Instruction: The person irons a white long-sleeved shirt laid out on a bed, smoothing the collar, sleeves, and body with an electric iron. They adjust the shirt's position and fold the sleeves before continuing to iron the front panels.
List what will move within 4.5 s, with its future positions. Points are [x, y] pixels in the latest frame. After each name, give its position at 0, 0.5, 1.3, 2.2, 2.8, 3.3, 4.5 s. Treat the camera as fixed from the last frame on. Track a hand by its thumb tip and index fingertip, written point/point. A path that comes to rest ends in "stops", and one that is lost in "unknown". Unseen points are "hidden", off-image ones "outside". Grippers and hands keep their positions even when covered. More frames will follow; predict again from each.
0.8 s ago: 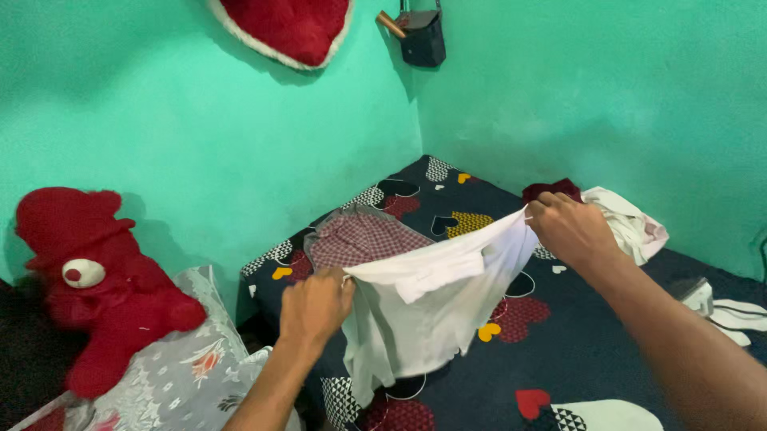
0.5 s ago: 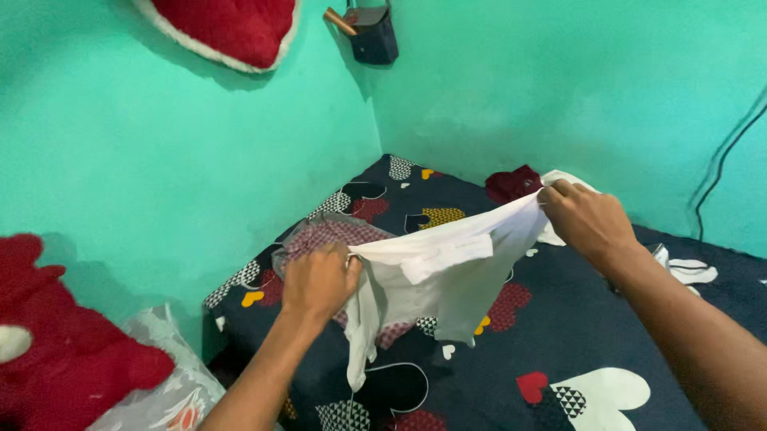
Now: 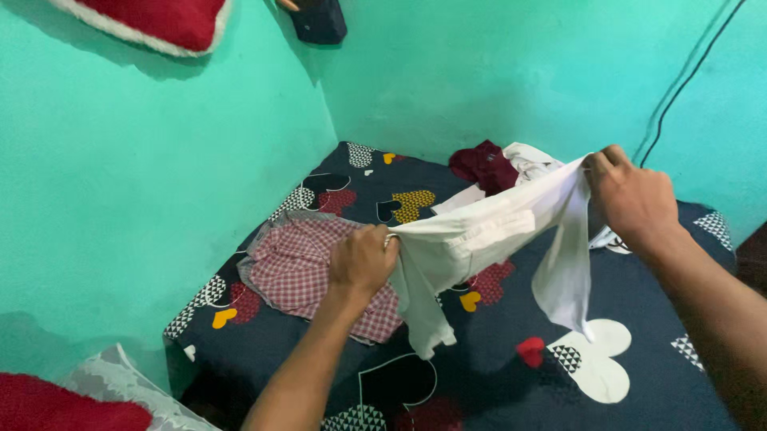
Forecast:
white long-sleeved shirt: [485, 245] [511, 230] [372, 245] [339, 272] [352, 261] [360, 275] [356, 270]
left hand: [393, 241]/[382, 243] [443, 249]/[434, 257] [304, 258]/[301, 256] [271, 292]/[274, 291] [293, 272]/[285, 265] [300, 304]/[292, 299] [307, 308]/[301, 301]
right hand: [590, 177]/[593, 164] [562, 131]/[568, 120] [377, 166]/[372, 164] [328, 225]/[323, 211] [372, 304]/[373, 296] [394, 342]/[396, 325] [412, 262]/[415, 267]

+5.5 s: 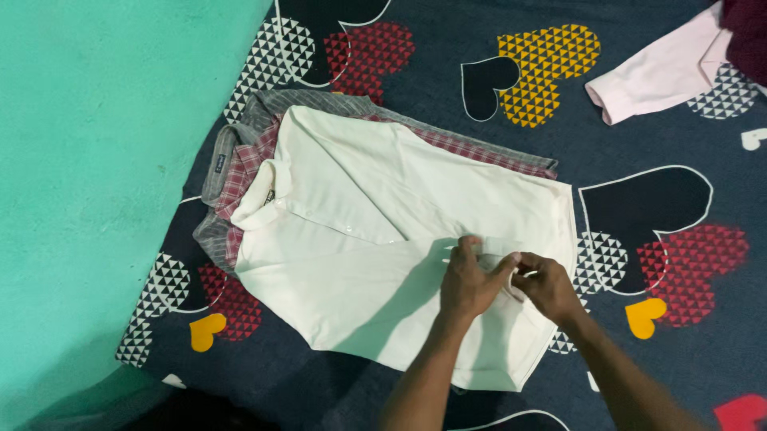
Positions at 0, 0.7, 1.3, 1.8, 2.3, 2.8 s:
left hand: [514, 260]/[475, 240] [506, 277]/[496, 255] [411, 322]/[417, 307] [395, 328]/[405, 324] [413, 327]/[424, 323] [446, 329]/[449, 324]
right hand: [514, 275]/[511, 266] [485, 181]/[490, 170] [441, 387]/[429, 360] [434, 340]/[456, 315] [433, 349]/[436, 339] [466, 314]/[472, 296]

